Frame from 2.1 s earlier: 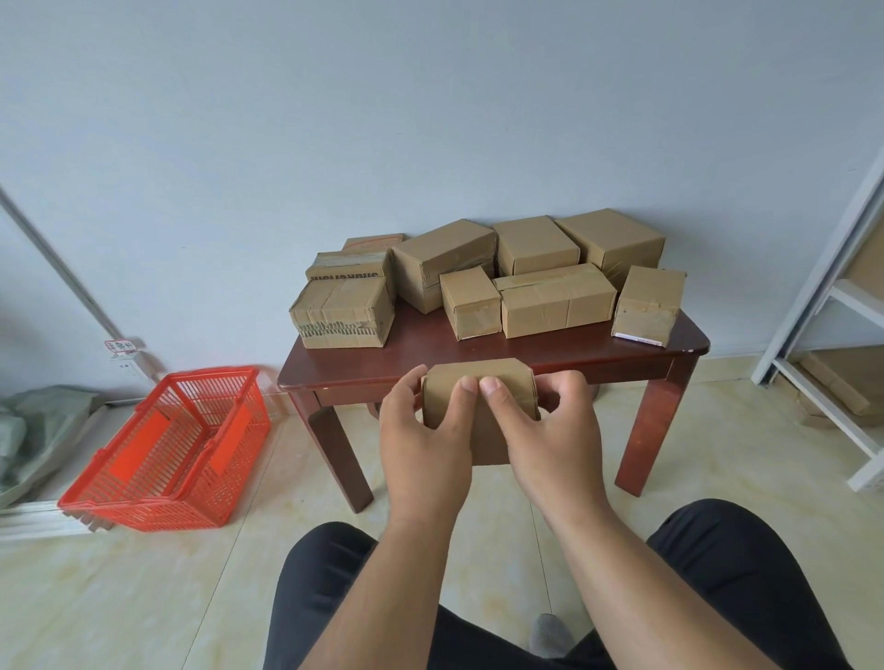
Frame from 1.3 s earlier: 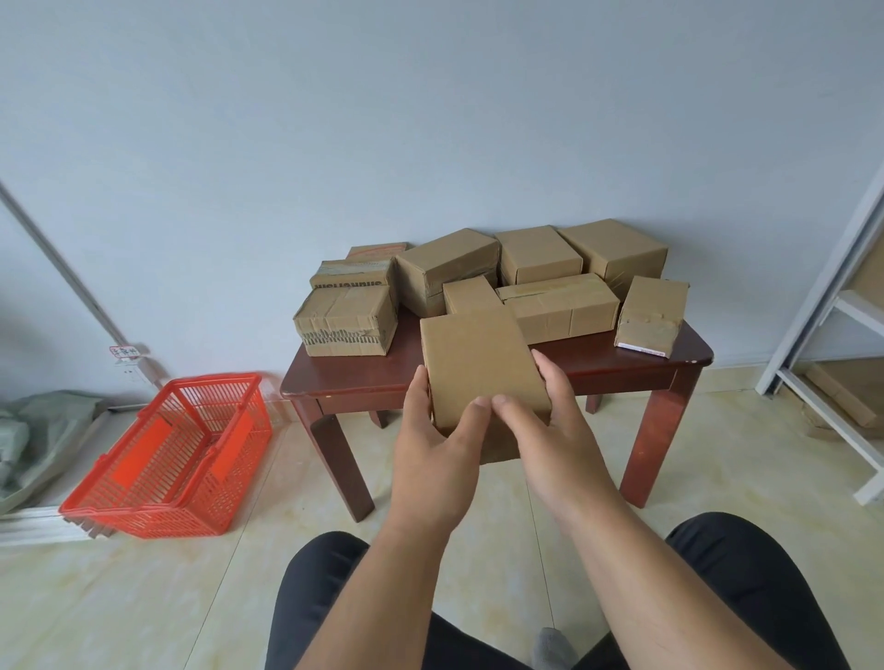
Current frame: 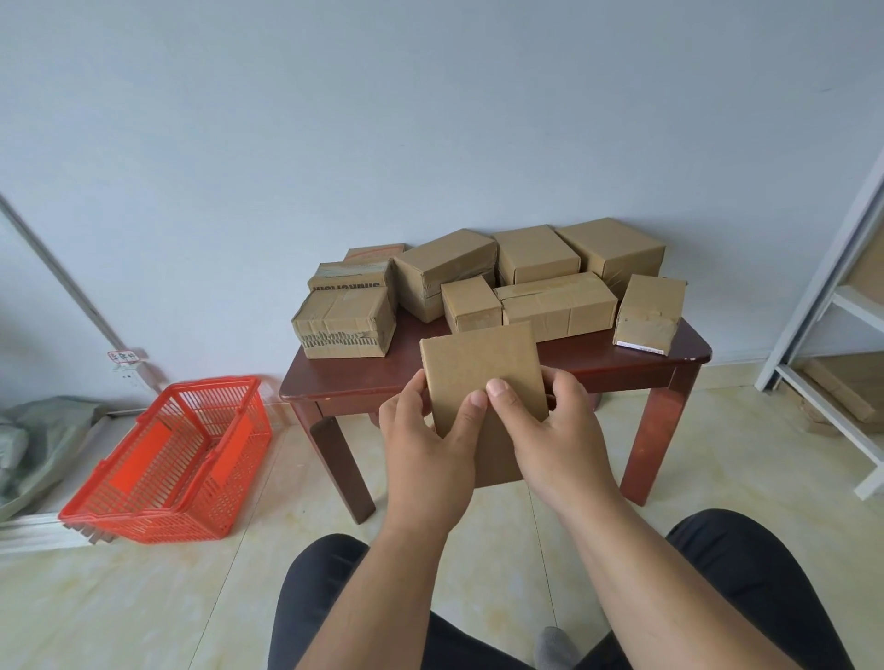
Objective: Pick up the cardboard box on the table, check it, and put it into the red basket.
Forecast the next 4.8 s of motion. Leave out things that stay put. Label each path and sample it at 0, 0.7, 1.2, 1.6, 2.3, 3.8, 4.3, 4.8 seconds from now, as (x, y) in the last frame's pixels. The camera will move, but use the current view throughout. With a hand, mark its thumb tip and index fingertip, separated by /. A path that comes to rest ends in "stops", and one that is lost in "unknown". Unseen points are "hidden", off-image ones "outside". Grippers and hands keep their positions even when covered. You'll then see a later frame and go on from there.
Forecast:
cardboard box with red-logo shipping label: (483, 398) (493, 414) (489, 416) (486, 395) (482, 394) (480, 383) stops
right hand: (493, 378)/(520, 371) (496, 371)/(519, 362) (508, 363)/(520, 378) (492, 386)/(524, 375) (491, 383)/(511, 361) (494, 392)/(511, 355) (486, 399)/(518, 374) (483, 386)/(504, 357)

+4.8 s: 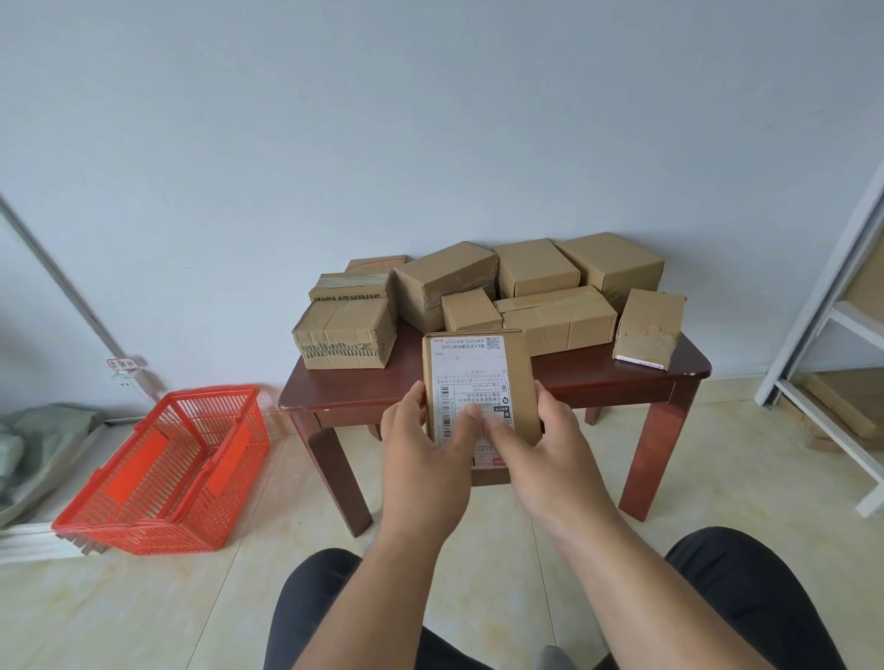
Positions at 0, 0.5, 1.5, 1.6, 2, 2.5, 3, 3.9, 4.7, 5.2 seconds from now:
cardboard box with red-logo shipping label: (481, 402) (480, 426) (479, 440) (482, 440) (476, 432) (481, 419) (479, 418) (482, 433) (458, 375) (467, 378)
left hand: (472, 399)/(441, 376) (466, 397)/(428, 383) (467, 386)/(432, 372) (463, 379)/(442, 370) (456, 401)/(430, 380) (471, 419)/(438, 392) (464, 408)/(425, 381) (460, 407)/(439, 405) (493, 436)/(490, 393) (459, 404)/(449, 373)
right hand: (484, 402)/(505, 372) (483, 406)/(505, 395) (492, 402)/(510, 382) (492, 404)/(511, 383) (487, 410)/(500, 388) (492, 399)/(513, 398) (489, 406)/(518, 388) (493, 401)/(522, 405) (474, 406)/(501, 392) (542, 392)/(487, 394)

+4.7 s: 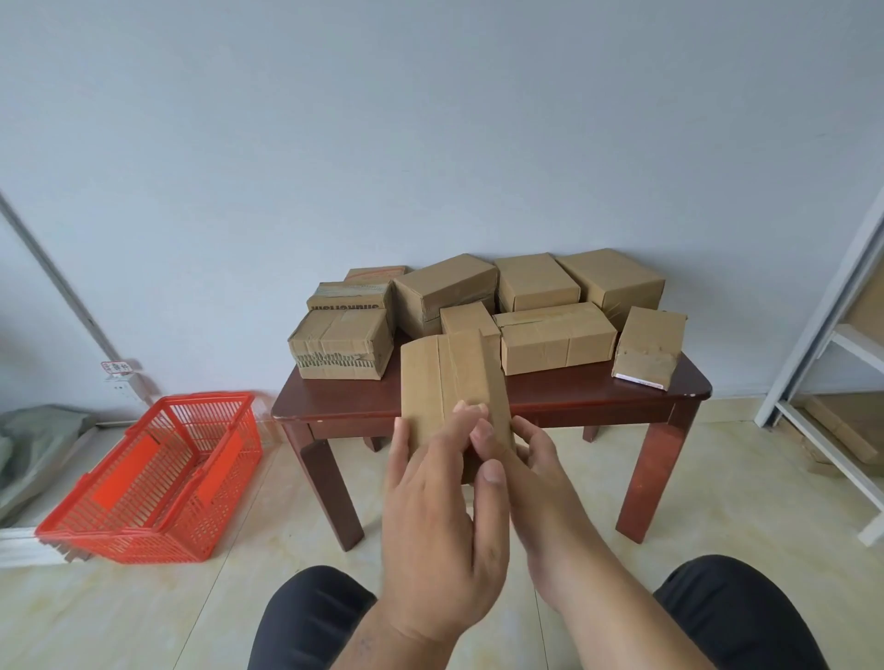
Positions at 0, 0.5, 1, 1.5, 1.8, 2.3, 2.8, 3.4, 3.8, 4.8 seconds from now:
cardboard box with red-logo shipping label: (453, 394) (462, 396) (414, 391) (407, 367) (412, 358) (428, 353) (442, 349) (431, 350) (426, 361) (416, 351)
left hand: (486, 459)/(485, 414) (452, 425)/(443, 391) (403, 423)/(382, 376) (402, 377)/(373, 356) (402, 362)/(382, 350) (392, 349)/(396, 348) (396, 353)/(402, 341) (411, 341)/(397, 347) (412, 364)/(394, 364) (404, 345)/(389, 355)
right hand: (468, 428)/(497, 411) (539, 413)/(483, 412) (462, 401)/(436, 384) (433, 360)/(437, 363) (432, 349)/(439, 362) (457, 353)/(443, 353) (478, 346)/(456, 355) (466, 341)/(447, 357) (452, 350)/(440, 361) (447, 346)/(430, 351)

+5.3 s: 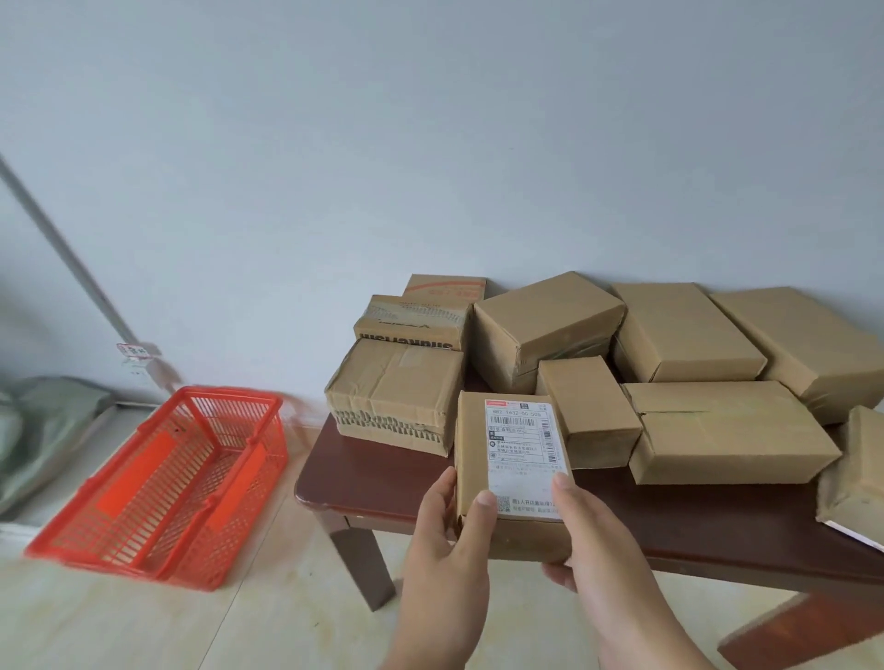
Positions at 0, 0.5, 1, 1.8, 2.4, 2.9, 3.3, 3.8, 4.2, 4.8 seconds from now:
cardboard box with red-logo shipping label: (512, 470) (504, 418) (535, 288) (109, 172) outside (144, 371) (222, 438) (244, 454) stops
left hand: (491, 484)/(457, 460) (491, 443)/(465, 424) (515, 286)/(478, 293) (52, 222)/(64, 196) outside (115, 400)/(128, 390) (204, 463)/(211, 455) (227, 473)/(231, 465) (169, 422)/(176, 419) (114, 259)/(140, 271)
right hand: (555, 474)/(531, 473) (537, 408)/(530, 428) (585, 300)/(565, 314) (170, 207)/(134, 203) (2, 268)/outside (153, 387)/(154, 386) (197, 447)/(215, 454) (223, 466)/(239, 474) (154, 411)/(161, 404) (167, 257)/(225, 278)

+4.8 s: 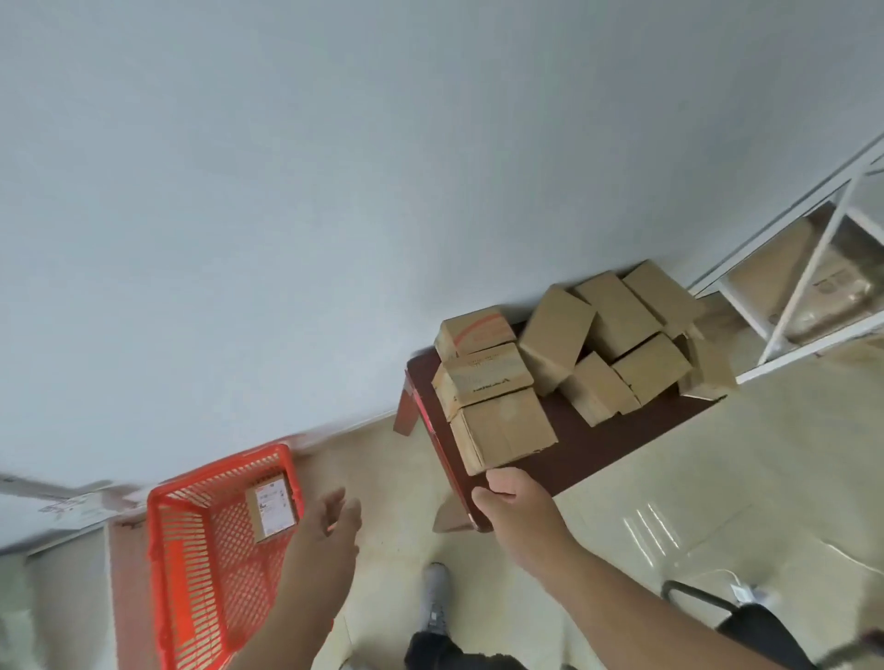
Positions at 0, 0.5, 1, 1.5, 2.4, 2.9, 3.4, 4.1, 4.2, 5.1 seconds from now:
small cardboard box with white label: (598, 388) (598, 388) (598, 388) (598, 388) (599, 396) (661, 451) (750, 522) (754, 544) (760, 551) (777, 574)
left hand: (353, 501)/(346, 487) (500, 483)/(491, 475) (644, 434)/(639, 425) (631, 415)/(616, 412) (615, 410)/(602, 396) (685, 488)/(679, 472) (792, 582)/(771, 562) (811, 604)/(786, 590) (833, 617)/(788, 593) (836, 618)/(804, 600)
right hand: (480, 491)/(484, 468) (659, 454)/(665, 438) (699, 379)/(691, 373) (670, 376)/(663, 369) (640, 398)/(638, 409) (711, 465)/(714, 468) (811, 576)/(806, 543) (816, 600)/(796, 559) (823, 607)/(800, 564) (870, 632)/(821, 578)

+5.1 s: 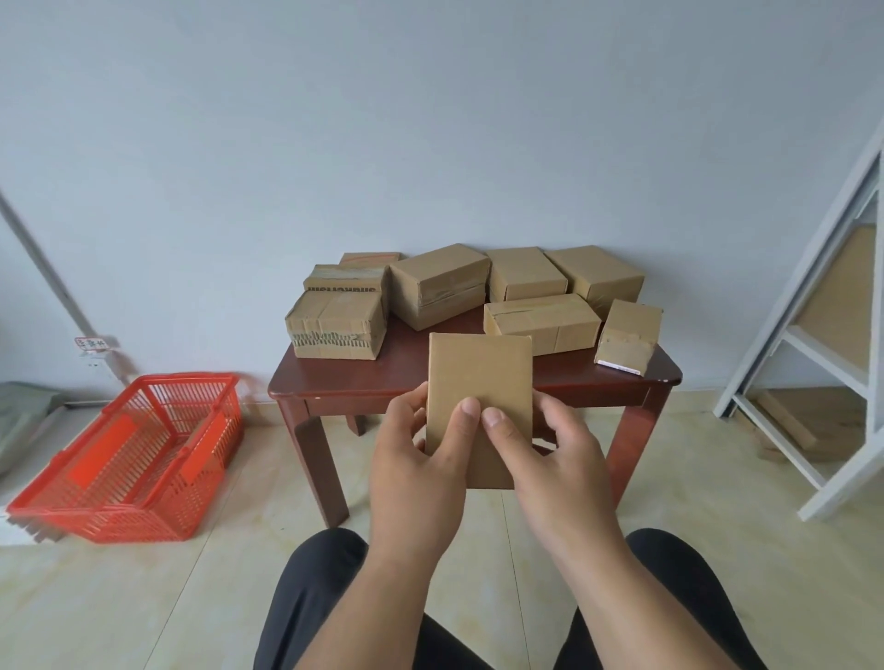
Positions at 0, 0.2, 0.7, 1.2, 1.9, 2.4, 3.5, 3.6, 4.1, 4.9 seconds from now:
small cardboard box with white label: (479, 409) (486, 413) (489, 423) (491, 426) (488, 430) (487, 421) (481, 408) stops
left hand: (470, 402)/(448, 387) (482, 413)/(457, 398) (481, 400)/(458, 377) (483, 395)/(460, 386) (479, 396)/(458, 380) (476, 392)/(459, 392) (467, 401)/(437, 363) (469, 405)/(440, 368) (476, 414)/(452, 376) (473, 417)/(451, 384)
right hand: (499, 409)/(506, 384) (507, 401)/(513, 386) (516, 396)/(518, 395) (514, 395)/(520, 386) (509, 395)/(512, 392) (499, 397)/(511, 395) (485, 410)/(509, 365) (488, 407)/(510, 369) (492, 409)/(517, 387) (493, 414)/(512, 382)

